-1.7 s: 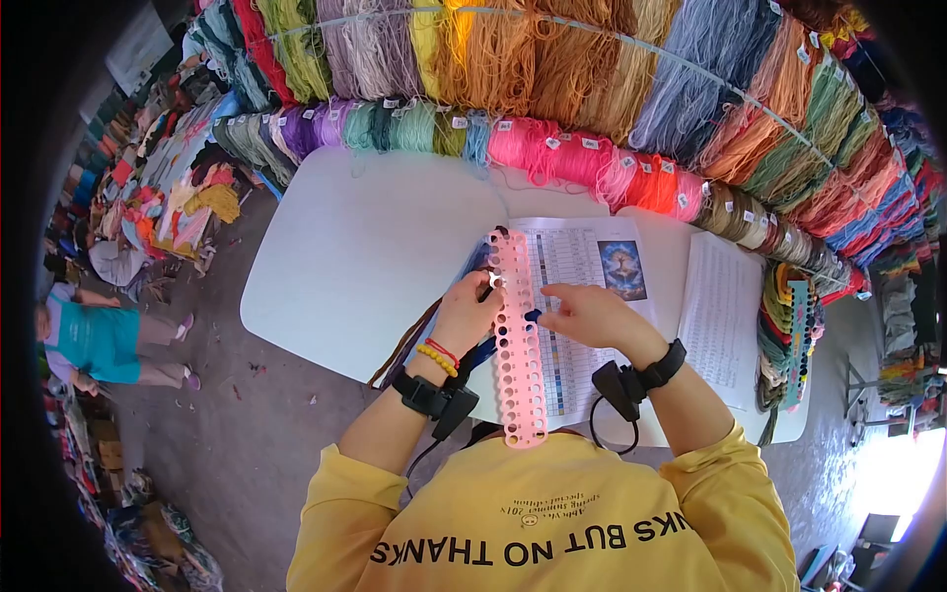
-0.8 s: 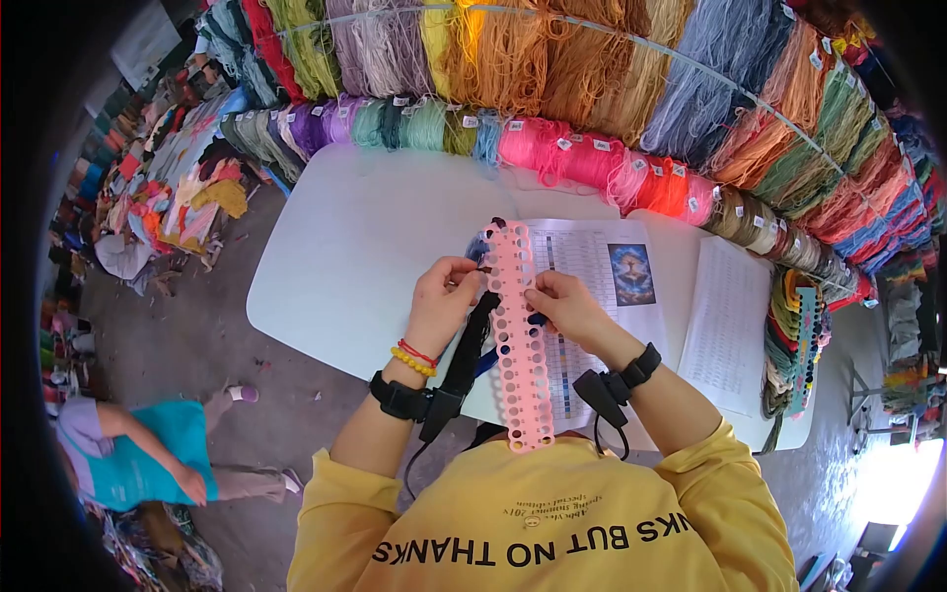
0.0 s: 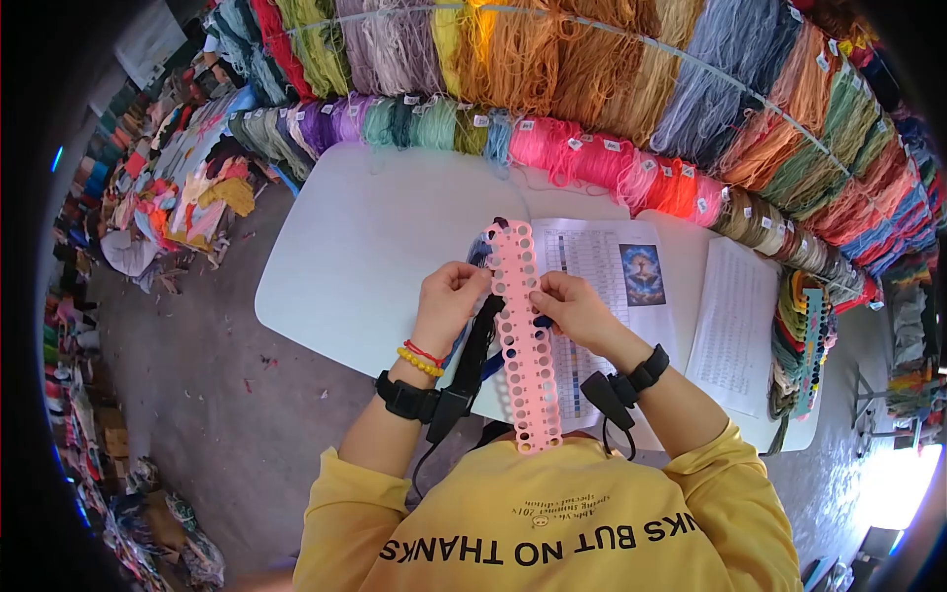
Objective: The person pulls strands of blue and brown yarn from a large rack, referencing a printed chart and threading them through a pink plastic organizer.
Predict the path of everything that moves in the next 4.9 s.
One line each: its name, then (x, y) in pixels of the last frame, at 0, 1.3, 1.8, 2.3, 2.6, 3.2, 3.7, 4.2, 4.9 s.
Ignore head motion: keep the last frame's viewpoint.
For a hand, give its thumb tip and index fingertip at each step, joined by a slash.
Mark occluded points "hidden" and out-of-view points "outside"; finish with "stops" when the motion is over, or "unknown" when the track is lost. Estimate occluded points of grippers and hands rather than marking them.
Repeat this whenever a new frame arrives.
brown yarn strand bundle: (482, 272) (433, 286) (294, 340) (392, 334) (447, 332) (588, 297) (698, 265) (658, 256) (651, 259)
left hand: (484, 271)/(485, 274) (376, 278)/(377, 288) (139, 352)/(139, 351) (432, 298)/(451, 294) (485, 307)/(509, 288) (445, 283)/(466, 279) (480, 295)/(482, 293) (505, 292)/(496, 294) (502, 293)/(513, 286)
right hand: (532, 294)/(535, 303) (535, 298)/(537, 306) (539, 300)/(547, 304) (545, 304)/(556, 290) (491, 328)/(493, 313) (653, 244)/(646, 252) (902, 188)/(893, 181) (527, 296)/(525, 292) (525, 302)/(527, 288)

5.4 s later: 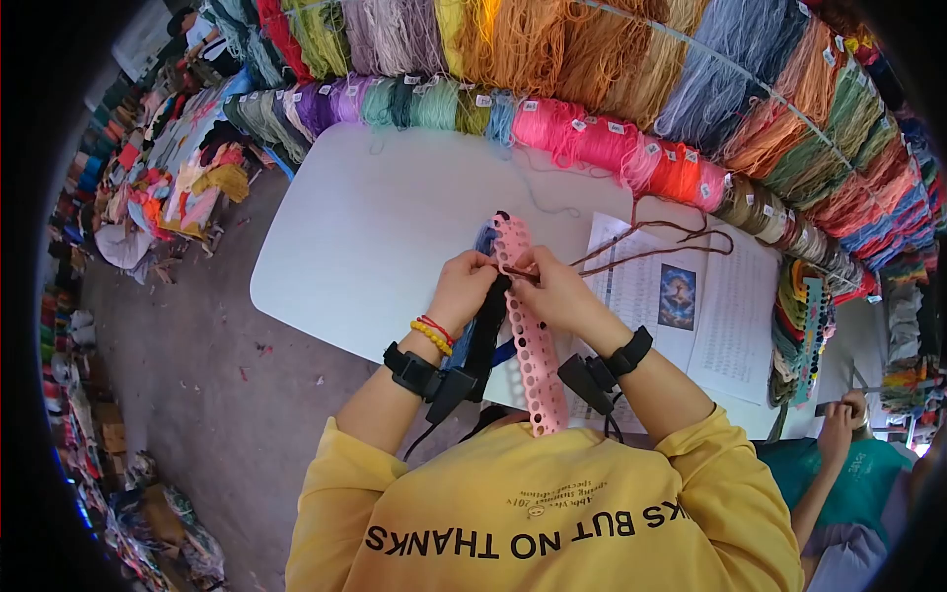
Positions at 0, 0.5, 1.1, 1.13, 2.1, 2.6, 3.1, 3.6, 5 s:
brown yarn strand bundle: (651, 247) (643, 261) (638, 256) (638, 256) (417, 297) (464, 320) stops
thin lilac yarn strand: hidden hidden hidden hidden hidden (471, 259) (468, 264) (435, 259) (412, 295)
left hand: (494, 268)/(497, 270) (468, 264)/(475, 270) (496, 284)/(513, 285) (498, 287)/(514, 287) (426, 275)/(433, 265) (465, 255)/(472, 249) (462, 258)/(469, 261) (393, 265)/(399, 263) (454, 267)/(475, 242)
right hand: (520, 280)/(526, 269) (518, 284)/(522, 271) (525, 241)/(532, 237) (521, 244)/(527, 244) (519, 239)/(524, 253) (513, 246)/(520, 262) (508, 252)/(517, 269) (504, 254)/(513, 269) (488, 292)/(487, 276)

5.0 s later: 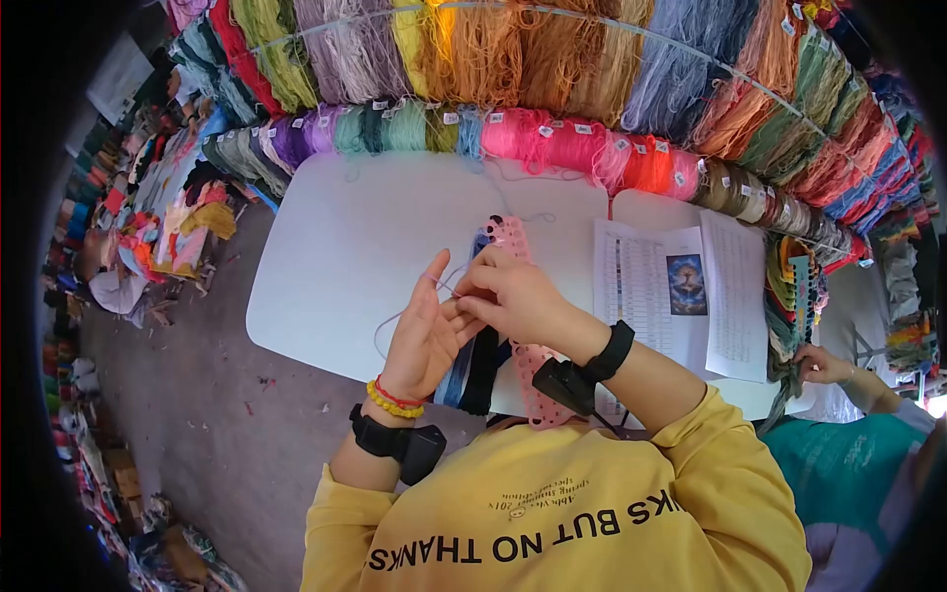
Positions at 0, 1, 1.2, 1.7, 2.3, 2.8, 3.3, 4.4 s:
thin lilac yarn strand: (397, 317) (747, 181) (587, 195) (530, 232) (611, 191) (700, 229) (620, 245) (611, 242)
left hand: (432, 287)/(452, 260) (334, 284)/(339, 271) (449, 233)/(449, 179) (472, 243)/(478, 243) (332, 314)/(338, 320) (429, 292)/(437, 288) (481, 261)/(486, 265) (483, 270)/(485, 256)
right hand: (469, 306)/(467, 290) (860, 80)/(845, 67) (626, 158)/(615, 146) (587, 231)/(595, 254) (809, 103)/(801, 124) (742, 127)/(735, 114) (517, 262)/(513, 261) (508, 257)/(507, 256)

